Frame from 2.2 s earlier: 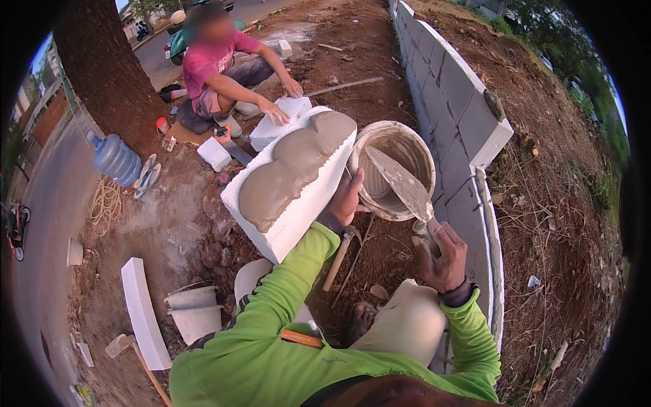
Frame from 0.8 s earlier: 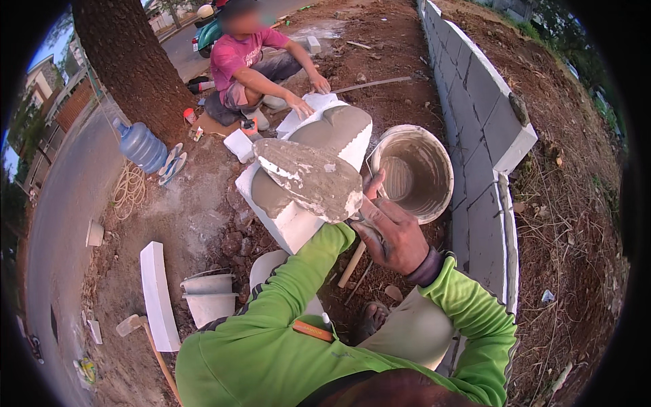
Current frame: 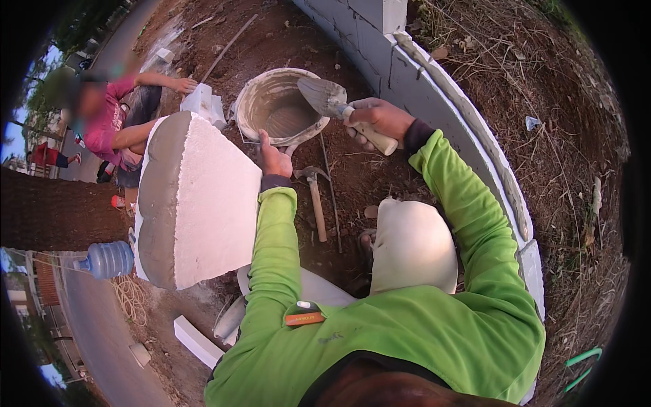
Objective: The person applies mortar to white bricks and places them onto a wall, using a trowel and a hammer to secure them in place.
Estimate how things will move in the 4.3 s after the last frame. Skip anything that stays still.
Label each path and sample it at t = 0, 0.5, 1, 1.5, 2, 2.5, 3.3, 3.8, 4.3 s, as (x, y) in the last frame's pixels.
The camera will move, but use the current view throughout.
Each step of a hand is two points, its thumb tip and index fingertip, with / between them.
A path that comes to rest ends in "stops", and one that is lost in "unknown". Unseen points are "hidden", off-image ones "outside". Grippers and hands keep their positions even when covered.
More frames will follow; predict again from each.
large white brick: (198, 201) (198, 201) (198, 202) (200, 201) (197, 213) (81, 124) hidden (544, 99) (488, 86)
masonry trowel: (341, 110) (288, 127) (284, 135) (279, 143) (275, 152) stops
mortar bucket: (282, 107) (267, 121) (261, 136) stops
left hand: (258, 132)/(263, 131) (252, 145)/(258, 145) (262, 154)/(274, 153) (279, 280)/(258, 268) (244, 258)/(201, 248) (30, 206)/(39, 163) (227, 14)/outside (234, 69)/(237, 56) (232, 110)/(234, 100)
right hand: (344, 121)/(345, 125) (281, 130)/(290, 128) (243, 192)/(215, 151) (253, 201)/(226, 169) (249, 216)/(226, 180) (179, 206)/outside unknown

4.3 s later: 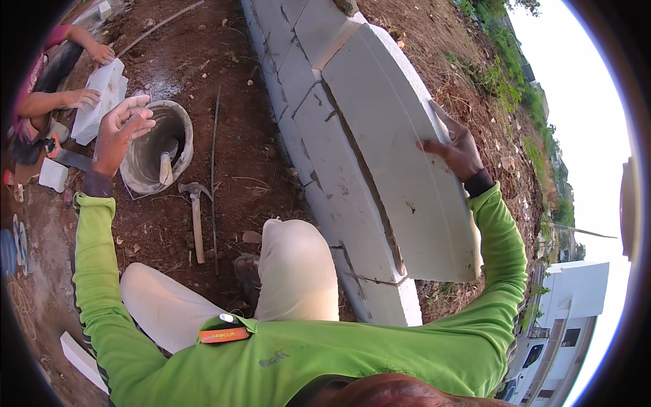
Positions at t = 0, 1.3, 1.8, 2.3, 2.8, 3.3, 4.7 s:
large white brick: (399, 153) (390, 184) (385, 168) (386, 160) (390, 153) (393, 158) (398, 170)
left hand: (141, 111)/(145, 98) (114, 175)/(118, 163) (125, 177)/(128, 165) (127, 184)/(130, 171) (145, 184)/(147, 171) (139, 186)/(141, 173) (138, 183)/(141, 170)
right hand: (423, 145)/(429, 104) (405, 136)/(416, 97) (402, 134)/(418, 101) (400, 135)/(411, 98) (400, 132)/(410, 96) (419, 163)/(432, 123) (448, 205)/(459, 168)

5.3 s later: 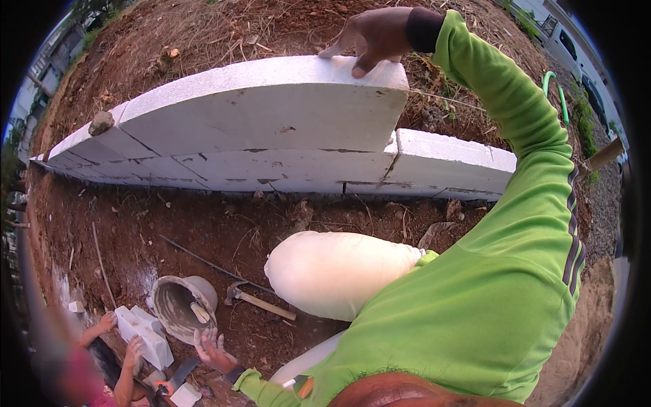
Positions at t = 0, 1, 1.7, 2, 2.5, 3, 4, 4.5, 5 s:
claw hammer with wooden handle: (258, 302) (258, 302) (258, 300) (245, 289) (337, 197) (442, 163) (416, 161) stops
left hand: (202, 338)/(195, 330) (200, 340)/(194, 332) (236, 366)/(227, 362) (239, 367)/(230, 362) (203, 275)/(185, 264) (281, 105)/(282, 61) (272, 97)/(271, 67) stops
right hand: (359, 74)/(330, 52) (351, 55)/(317, 33) (277, 314)/(267, 306) (264, 298)/(248, 288) (349, 222)/(348, 215) (434, 161)/(430, 169) (399, 164)/(403, 163) stops

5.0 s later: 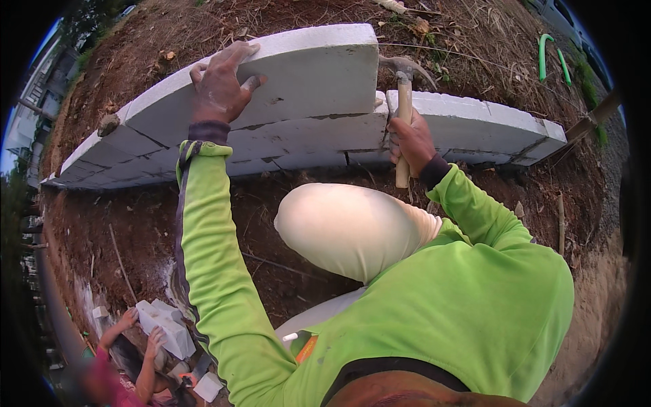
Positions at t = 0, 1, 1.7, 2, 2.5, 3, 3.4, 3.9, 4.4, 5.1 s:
masonry trowel: (211, 286) (211, 286) (211, 286) (211, 286) (195, 225) (186, 164) (169, 146) (194, 155) (199, 140) (210, 295)
claw hammer with wooden handle: (405, 110) (278, 265) (298, 305) stops
left hand: (262, 77)/(255, 46) (255, 296)/(246, 290) (267, 333)/(247, 326) (275, 344)/(257, 342) (275, 327)/(254, 322) (276, 324)/(253, 316) (273, 319)/(252, 311) (277, 322)/(255, 314) (275, 324)/(252, 316) (231, 276)/(232, 254)
right hand: (389, 121)/(393, 121) (305, 255)/(301, 248) (301, 271)/(298, 263) (252, 288)/(253, 281) (200, 288)/(195, 281) (206, 178)/(212, 168) (180, 158)/(191, 159) (202, 169)/(216, 168) (209, 150)/(223, 149) (250, 278)/(241, 266)

